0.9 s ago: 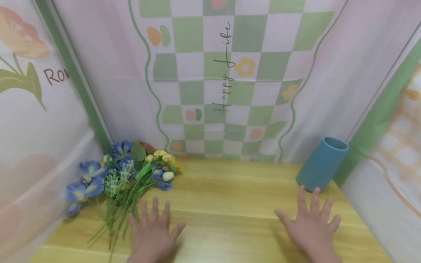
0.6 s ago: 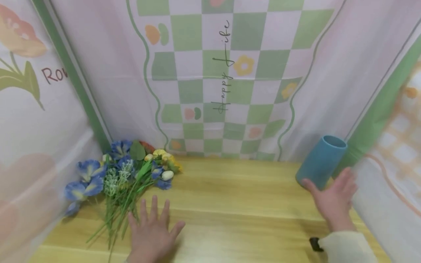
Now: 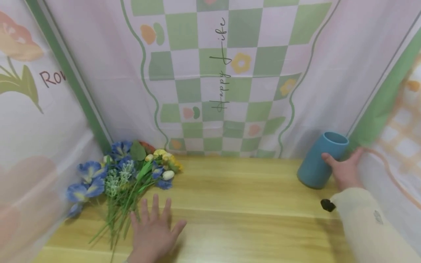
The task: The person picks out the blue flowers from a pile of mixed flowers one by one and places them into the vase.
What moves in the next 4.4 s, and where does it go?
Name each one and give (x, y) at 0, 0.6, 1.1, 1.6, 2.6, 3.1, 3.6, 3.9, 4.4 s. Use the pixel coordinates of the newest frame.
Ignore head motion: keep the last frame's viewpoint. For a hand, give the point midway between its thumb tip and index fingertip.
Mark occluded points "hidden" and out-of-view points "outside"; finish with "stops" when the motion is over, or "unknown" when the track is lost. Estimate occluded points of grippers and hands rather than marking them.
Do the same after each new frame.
teal vase: (322, 161) (321, 160) (319, 162) (314, 162) (282, 161) (254, 167) (238, 177) (233, 186) (228, 197)
right hand: (354, 151) (340, 147) (335, 149) (329, 149) (294, 148) (265, 158) (246, 169) (241, 178) (237, 188)

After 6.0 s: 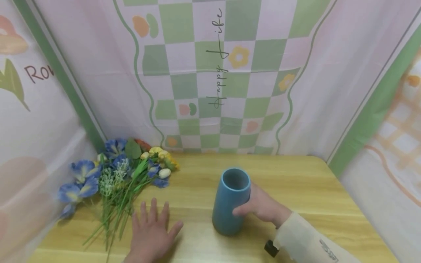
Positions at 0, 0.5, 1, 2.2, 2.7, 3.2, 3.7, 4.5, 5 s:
blue iris flower: (77, 191) (77, 191) (77, 191) (77, 191) (77, 191) (82, 187) (82, 183) (67, 150) (92, 133)
left hand: (182, 212) (178, 213) (171, 210) (115, 190) (93, 206) (104, 202) (104, 200) (86, 166) (114, 151)
right hand: (240, 195) (245, 195) (272, 180) (299, 192) (303, 194) (303, 202) (303, 205) (305, 210) (294, 206)

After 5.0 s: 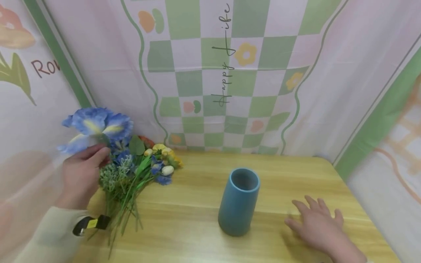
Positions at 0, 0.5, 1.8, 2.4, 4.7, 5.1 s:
blue iris flower: (96, 129) (150, 135) (229, 159) (243, 149) (242, 175) (238, 165)
left hand: (118, 147) (167, 158) (235, 189) (242, 182) (245, 192) (245, 189)
right hand: (298, 208) (283, 207) (233, 215) (249, 194) (254, 172) (250, 167)

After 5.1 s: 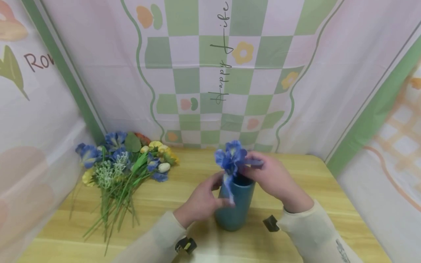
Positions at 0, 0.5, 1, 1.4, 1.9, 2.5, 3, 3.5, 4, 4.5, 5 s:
blue iris flower: (234, 162) (257, 133) (262, 135) (268, 130) (271, 134) stops
blue iris flower: (88, 153) (88, 153) (88, 153) (88, 153) (88, 153) (88, 153) (88, 153) (88, 153) (89, 155) (82, 139) (85, 120)
left hand: (241, 185) (242, 185) (242, 185) (242, 185) (241, 185) (233, 189) (191, 181) (95, 183) (90, 194) (94, 176) (117, 159)
right hand: (246, 164) (267, 139) (283, 145) (284, 142) (297, 157) (273, 182) (278, 193) (285, 203) (287, 206) (286, 206) (283, 207)

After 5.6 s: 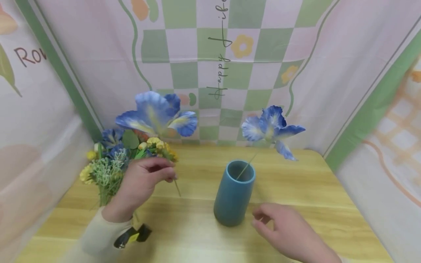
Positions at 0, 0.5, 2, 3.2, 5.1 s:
blue iris flower: (271, 129) (271, 129) (271, 129) (270, 129) (252, 150)
blue iris flower: (157, 117) (202, 131) (224, 120) (235, 156) (238, 167)
left hand: (183, 168) (226, 192) (234, 170) (232, 164) (230, 177)
right hand: (258, 219) (234, 215) (238, 144) (265, 152) (264, 162)

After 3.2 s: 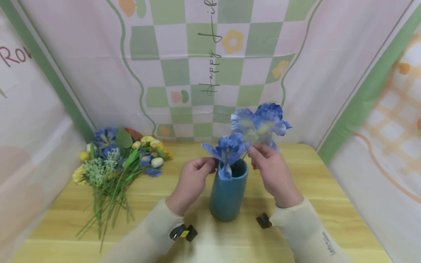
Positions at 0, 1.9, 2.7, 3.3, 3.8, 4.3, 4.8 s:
blue iris flower: (262, 124) (245, 146) (251, 148) stops
blue iris flower: (227, 152) (231, 163) (230, 159) stops
left hand: (225, 160) (224, 173) (232, 178) (222, 176) (154, 173) (121, 187) (121, 186)
right hand: (258, 147) (257, 157) (250, 180) (250, 186) (246, 187) (245, 180) (245, 179)

